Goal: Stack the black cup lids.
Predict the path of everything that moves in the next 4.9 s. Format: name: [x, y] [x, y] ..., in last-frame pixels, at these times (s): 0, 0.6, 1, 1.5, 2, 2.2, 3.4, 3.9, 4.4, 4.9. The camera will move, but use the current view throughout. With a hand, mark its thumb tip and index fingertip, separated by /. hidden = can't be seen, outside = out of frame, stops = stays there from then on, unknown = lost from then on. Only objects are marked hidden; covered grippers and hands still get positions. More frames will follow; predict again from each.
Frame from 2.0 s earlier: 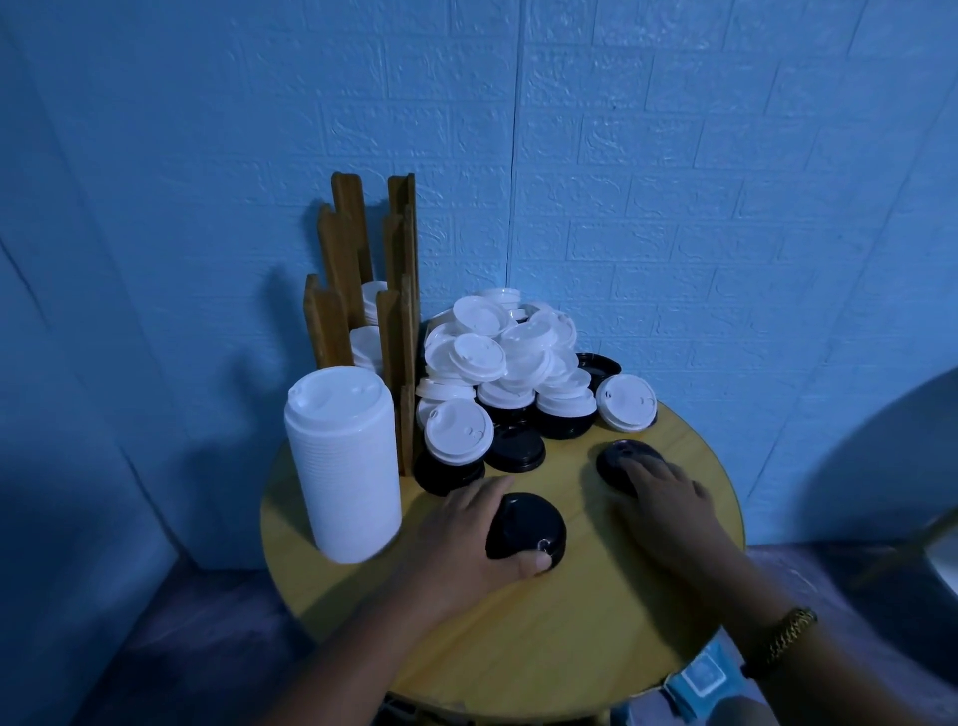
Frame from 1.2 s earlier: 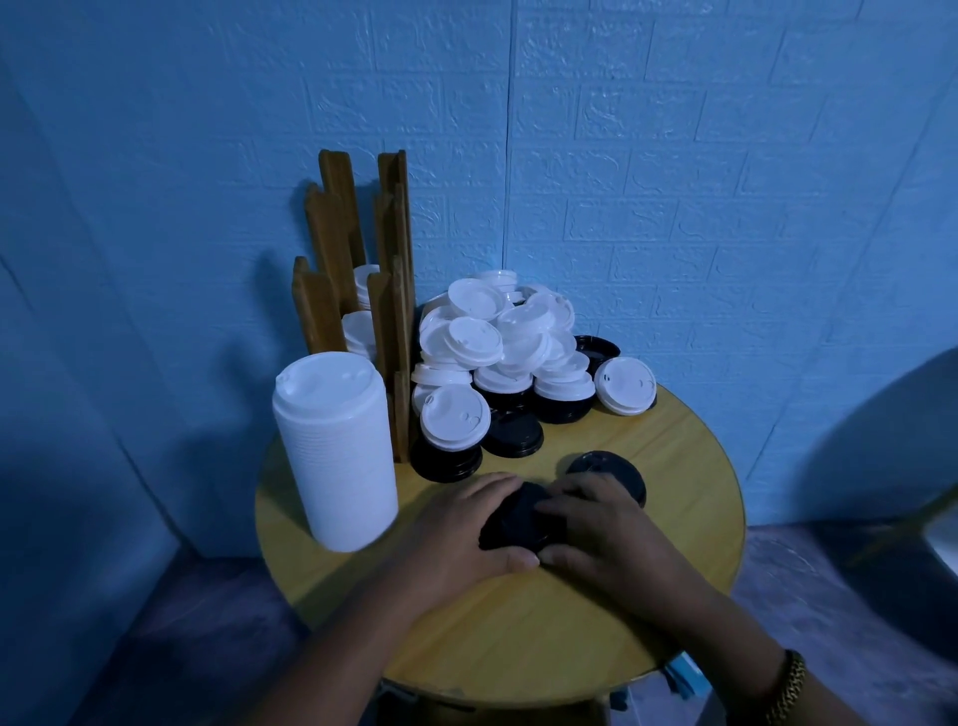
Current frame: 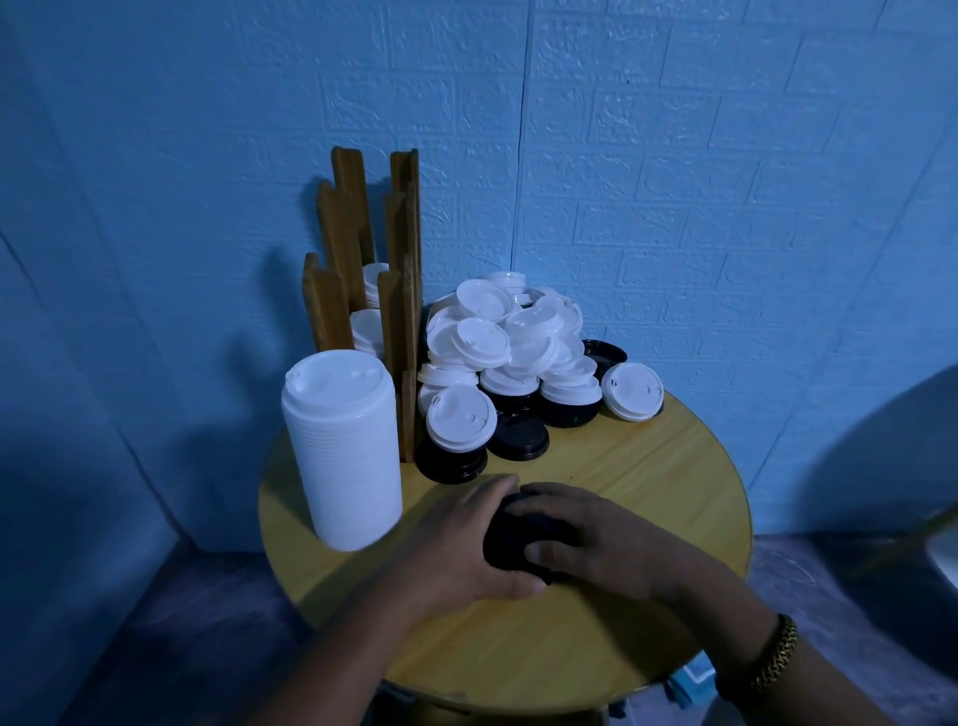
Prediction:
stack of black cup lids: [524, 542] [529, 535] [528, 537] [521, 543] [521, 541] [521, 535] [527, 535] [522, 515] stops
black cup lid: [518, 437] [531, 449] [567, 474] [532, 529] [525, 532] [524, 526] [527, 527] [522, 508] stops
black cup lid: hidden hidden hidden hidden hidden hidden hidden hidden [467, 443] [503, 443]
white cup lid: [461, 418] [461, 418] [461, 418] [461, 418] [461, 418] [461, 418] [461, 418] [461, 418] [490, 408] [614, 451]
left hand: [546, 579]/[520, 466] [544, 571]/[521, 476] [546, 572]/[521, 473] [539, 582]/[505, 460] [538, 585]/[507, 463] [538, 573]/[511, 464] [525, 539]/[519, 467] [529, 532]/[500, 459] stops
right hand: [528, 548]/[502, 503] [545, 472]/[536, 440] [559, 498]/[584, 480] [539, 556]/[514, 491] [522, 558]/[503, 505] [506, 543]/[505, 492] [537, 544]/[509, 488] [502, 410]/[523, 439] [508, 406]/[521, 433] [620, 430]/[635, 429]

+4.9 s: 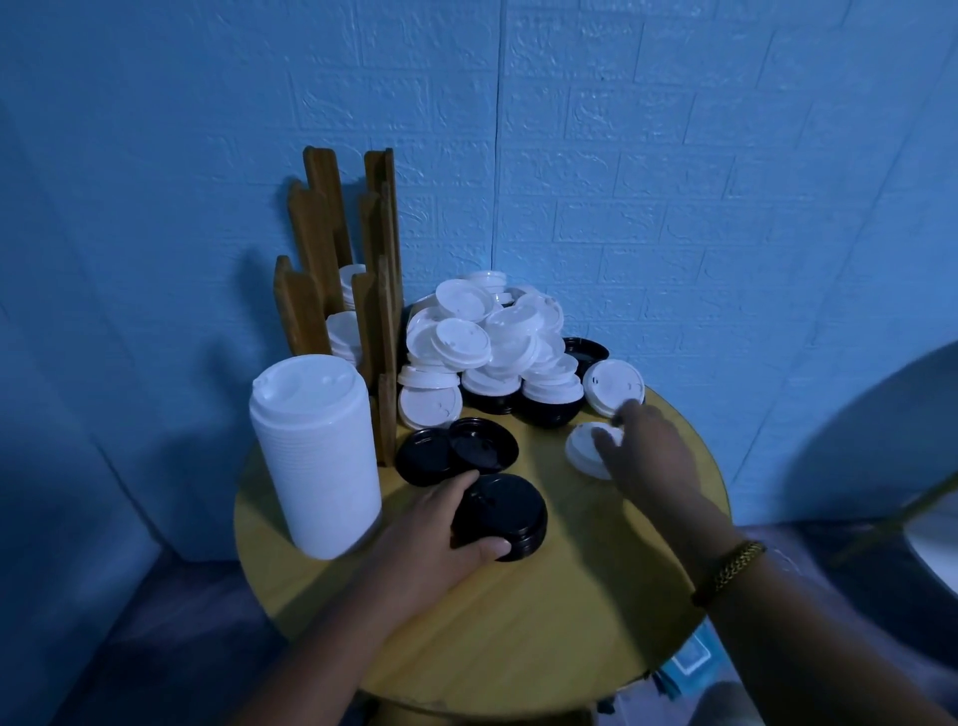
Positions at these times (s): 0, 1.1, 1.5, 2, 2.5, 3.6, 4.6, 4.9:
stack of black cup lids: [501, 516] [500, 525] [500, 523] [501, 524] [498, 528] [499, 523] [496, 529] [492, 535]
black cup lid: [482, 445] [518, 475] [509, 499] [501, 513] [498, 519] [498, 515] [495, 520] hidden
black cup lid: [427, 457] [427, 457] [427, 457] [427, 457] [427, 457] [427, 457] [520, 441] [499, 520]
left hand: [509, 537]/[477, 458] [509, 540]/[477, 461] [511, 540]/[483, 460] [512, 561]/[476, 457] [519, 570]/[487, 461] [518, 551]/[483, 466] [511, 562]/[480, 471] [511, 567]/[472, 458]
right hand: [600, 428]/[615, 427] [551, 483]/[547, 461] [501, 515]/[534, 495] [497, 529]/[489, 507] [493, 545]/[469, 480] [490, 429]/[483, 445] [516, 462]/[516, 412] [514, 545]/[482, 487]

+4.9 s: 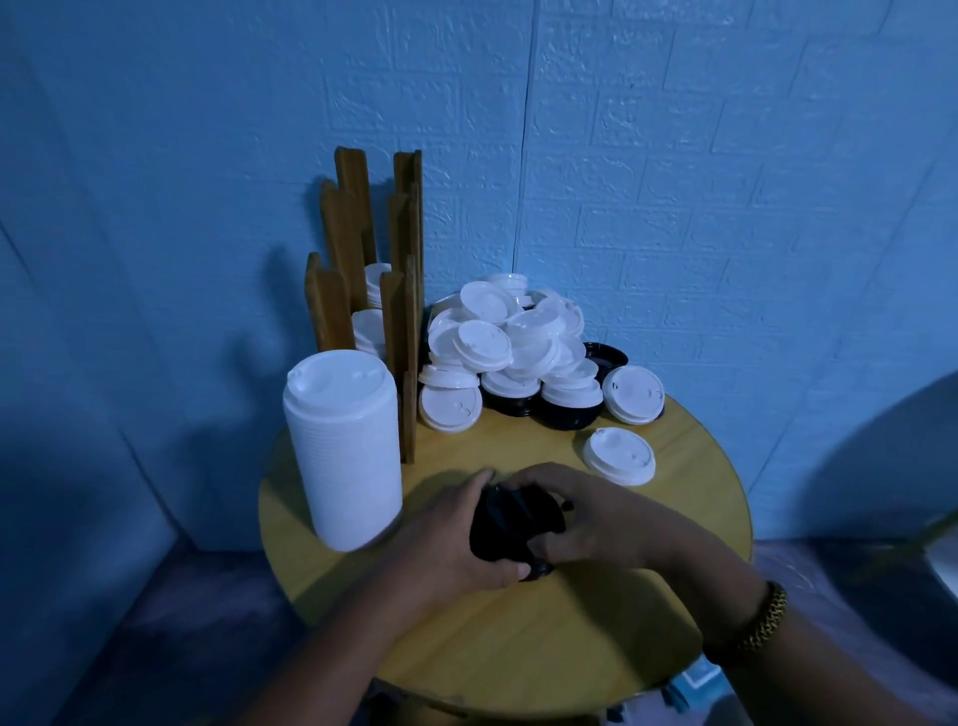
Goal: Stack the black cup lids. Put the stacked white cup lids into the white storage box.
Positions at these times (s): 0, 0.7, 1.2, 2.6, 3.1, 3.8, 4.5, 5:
stack of black cup lids: [512, 534] [517, 531] [507, 495] [478, 441] stops
black cup lid: [522, 519] [519, 522] [508, 486] [478, 433] stops
white cup lid: [618, 455] [618, 455] [626, 453] [549, 498] [538, 515] stops
white cup lid: [633, 394] [633, 394] [633, 394] [621, 434] [546, 503] [538, 507] stops
left hand: [530, 567]/[492, 458] [529, 575]/[503, 463] [527, 523]/[485, 437] [548, 552]/[526, 460] [553, 554]/[518, 452] [548, 553]/[526, 458] stops
right hand: [534, 545]/[503, 486] [512, 557]/[508, 467] [568, 472]/[577, 441] [600, 464]/[632, 406] [532, 541]/[536, 465] [526, 524]/[526, 462] [534, 535]/[521, 472] [516, 534]/[521, 471]

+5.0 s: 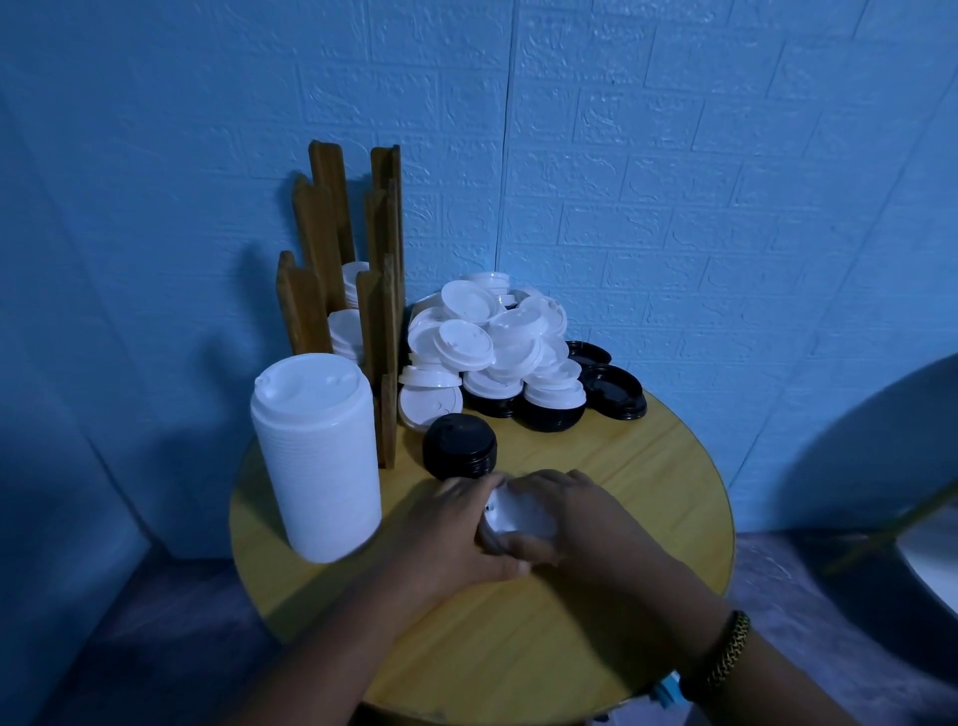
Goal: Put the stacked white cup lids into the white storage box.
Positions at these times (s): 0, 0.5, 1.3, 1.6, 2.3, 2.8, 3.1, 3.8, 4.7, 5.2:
white cup lid: [519, 515] [518, 516] [504, 505] [504, 505] [501, 526] hidden hidden hidden hidden hidden
white cup lid: [464, 344] [464, 344] [464, 344] [462, 345] [509, 499] [508, 506] [509, 507] [503, 504] [501, 511] [512, 513]
left hand: [530, 562]/[510, 461] [531, 558]/[509, 461] [513, 547]/[488, 459] [515, 545]/[491, 460] [519, 556]/[489, 452] [519, 559]/[489, 450] [522, 557]/[491, 453] [513, 558]/[493, 456] [514, 563]/[494, 447] [512, 559]/[503, 459]
right hand: [498, 540]/[504, 475] [510, 516]/[500, 479] [468, 390]/[461, 373] [472, 390]/[460, 370] [519, 534]/[512, 504] [495, 530]/[503, 470] [504, 536]/[494, 474] [476, 527]/[500, 480] [506, 546]/[505, 480] [524, 542]/[513, 475]

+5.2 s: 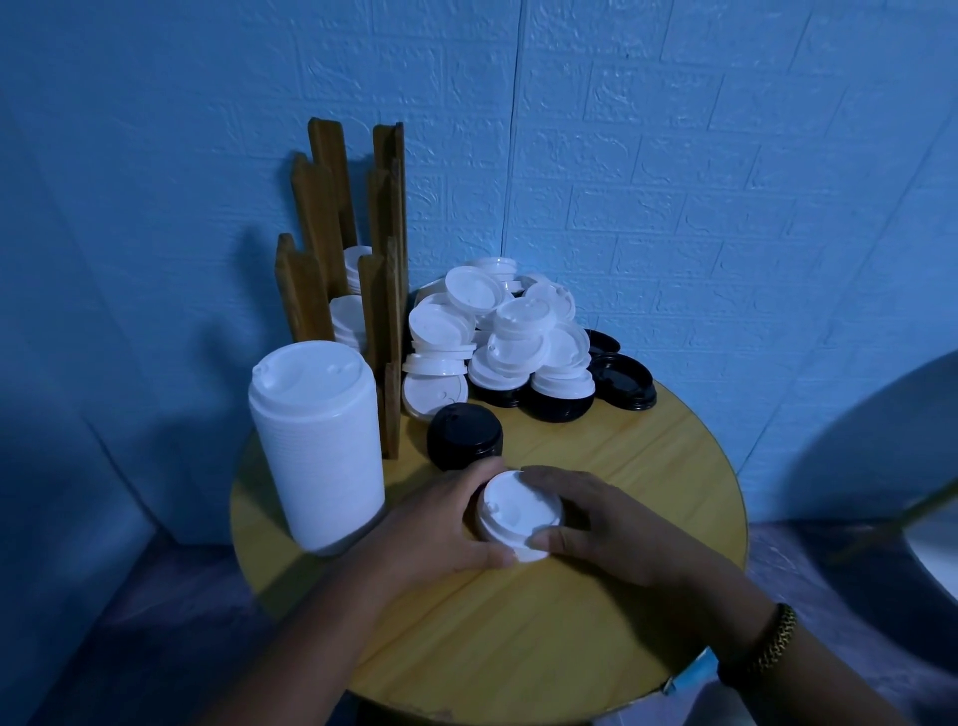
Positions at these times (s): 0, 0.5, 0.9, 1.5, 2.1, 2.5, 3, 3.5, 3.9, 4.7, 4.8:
white cup lid: [519, 507] [523, 500] [520, 499] [541, 491] [509, 506] [511, 494] [523, 492] [574, 412] [590, 425] [555, 468] [554, 482]
left hand: [519, 554]/[510, 451] [520, 548]/[493, 435] [522, 555]/[499, 441] [519, 530]/[503, 452] [522, 536]/[505, 452] [512, 521]/[502, 447] [529, 567]/[504, 436] [535, 570]/[525, 466] [518, 557]/[518, 466] [529, 543]/[500, 453] [526, 545]/[500, 454]
right hand: [532, 537]/[520, 468] [529, 521]/[532, 464] [527, 526]/[522, 460] [522, 486]/[516, 458] [579, 566]/[574, 472] [526, 564]/[537, 452] [537, 515]/[549, 487] [572, 470]/[594, 448] [584, 461]/[597, 438] [598, 462]/[597, 487] [598, 478]/[596, 517]

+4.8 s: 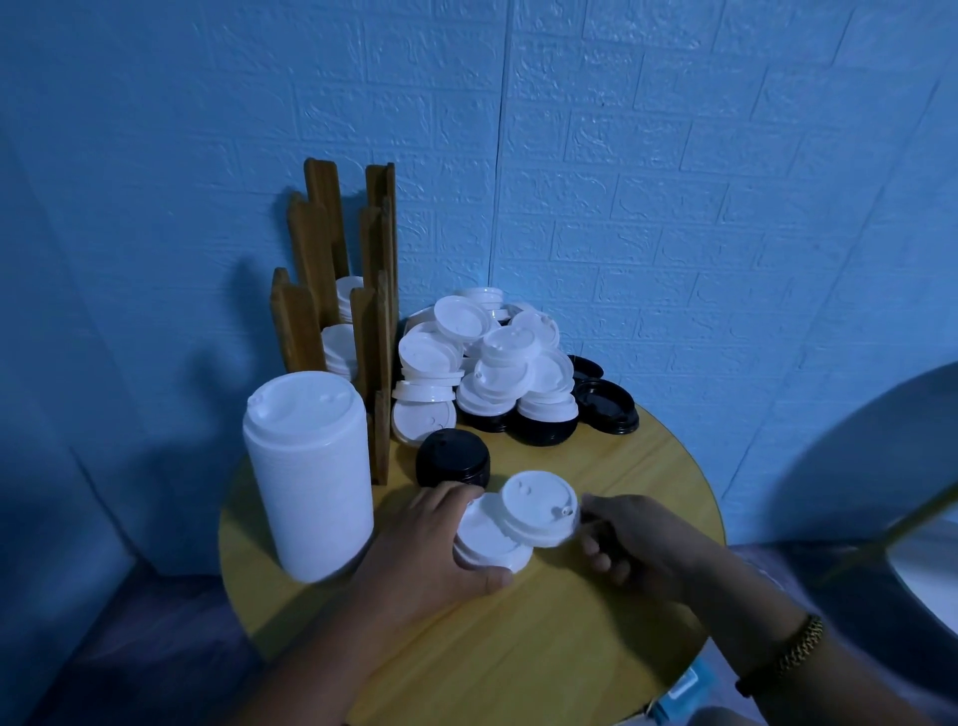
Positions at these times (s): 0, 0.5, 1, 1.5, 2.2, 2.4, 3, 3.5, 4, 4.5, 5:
white cup lid: [539, 506] [533, 519] [507, 528] [502, 533] [518, 525] [505, 532] [498, 540] [492, 534] [494, 522] [494, 526] hidden
white cup lid: [509, 344] [509, 344] [509, 344] [509, 344] [509, 344] [509, 344] [509, 344] [509, 344] [507, 345] [523, 359] [498, 521]
left hand: [512, 569]/[487, 479] [515, 577]/[484, 476] [509, 581]/[485, 467] [514, 589]/[482, 466] [517, 598]/[483, 466] [508, 584]/[481, 463] [512, 592]/[485, 472] [508, 581]/[492, 477] [504, 562]/[485, 468] [504, 566]/[487, 473] [506, 582]/[477, 462]
right hand: [582, 502]/[580, 540] [552, 556]/[525, 491] [525, 572]/[537, 533] [491, 570]/[489, 492] [498, 551]/[513, 481] [485, 563]/[500, 487] [485, 576]/[481, 492] [488, 529]/[482, 477] [491, 358]/[524, 314] [506, 375]/[543, 331] [472, 546]/[509, 480]

